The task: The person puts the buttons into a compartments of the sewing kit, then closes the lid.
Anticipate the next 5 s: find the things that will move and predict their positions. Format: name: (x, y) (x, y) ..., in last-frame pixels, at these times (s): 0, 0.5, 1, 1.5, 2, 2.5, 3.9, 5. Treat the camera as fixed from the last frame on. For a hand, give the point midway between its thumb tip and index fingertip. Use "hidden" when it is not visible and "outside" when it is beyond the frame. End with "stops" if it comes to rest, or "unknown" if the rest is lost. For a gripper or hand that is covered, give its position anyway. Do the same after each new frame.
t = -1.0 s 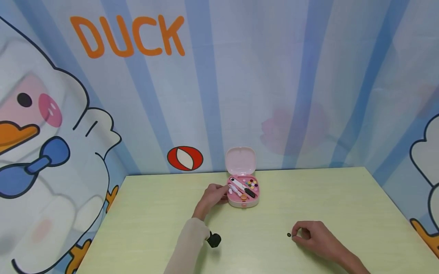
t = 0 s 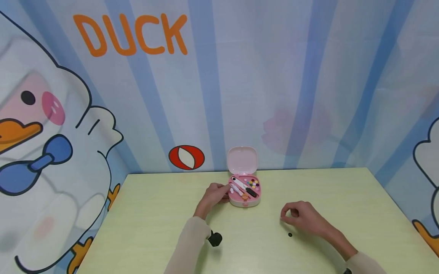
small purple button: (281, 219) (269, 206) (259, 193) (252, 185) (250, 181) stops
right hand: (276, 212) (265, 200) (256, 189) (249, 182) (248, 177) (246, 175) (265, 189) (284, 229)

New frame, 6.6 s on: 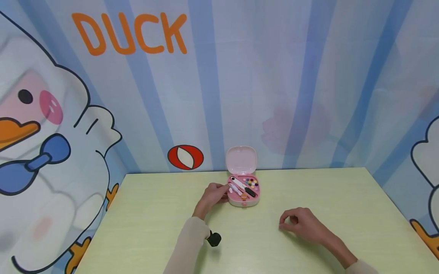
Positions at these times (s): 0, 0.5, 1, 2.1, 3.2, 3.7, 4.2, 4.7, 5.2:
pink sewing kit lid: (241, 159) (241, 159) (241, 159) (241, 159) (242, 160) (242, 161) (243, 162) (243, 166) (244, 173)
small black button: (280, 228) (270, 209) (262, 195) (253, 181) stops
right hand: (274, 219) (265, 202) (257, 190) (250, 177) (251, 153) (252, 153) (256, 154) (254, 159) (255, 171)

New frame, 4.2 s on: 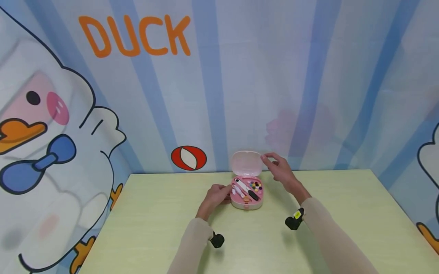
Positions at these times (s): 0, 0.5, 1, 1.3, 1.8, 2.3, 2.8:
pink sewing kit lid: (246, 163) (246, 167) (247, 174) (246, 179) (246, 187) stops
right hand: (259, 155) (257, 160) (258, 172) (258, 177) (259, 187) (258, 189) (254, 190)

